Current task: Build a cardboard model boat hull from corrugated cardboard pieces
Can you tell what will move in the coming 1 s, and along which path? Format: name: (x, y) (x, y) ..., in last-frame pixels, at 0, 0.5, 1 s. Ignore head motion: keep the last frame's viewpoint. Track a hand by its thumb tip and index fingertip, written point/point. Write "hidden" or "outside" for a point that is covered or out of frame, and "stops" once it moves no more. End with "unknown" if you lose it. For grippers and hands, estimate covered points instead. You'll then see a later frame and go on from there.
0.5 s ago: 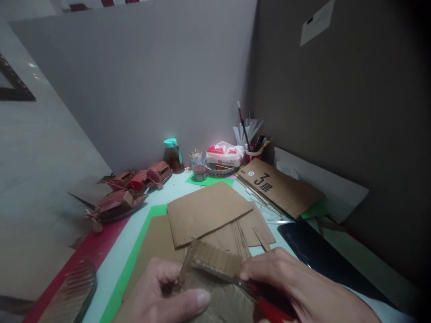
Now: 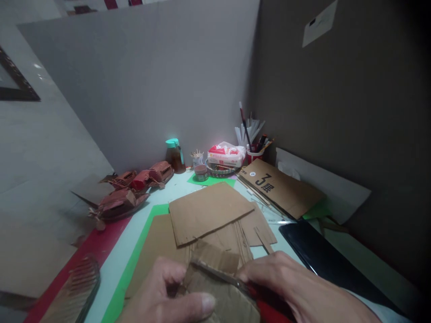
red-handled scissors: (251, 291) (251, 293) (287, 287)
small corrugated cardboard piece: (217, 289) (220, 290) (234, 288)
left hand: (219, 296)/(214, 322) (221, 305)/outside (249, 290)/(229, 301)
right hand: (248, 318)/(240, 301) outside (251, 308)/(293, 301)

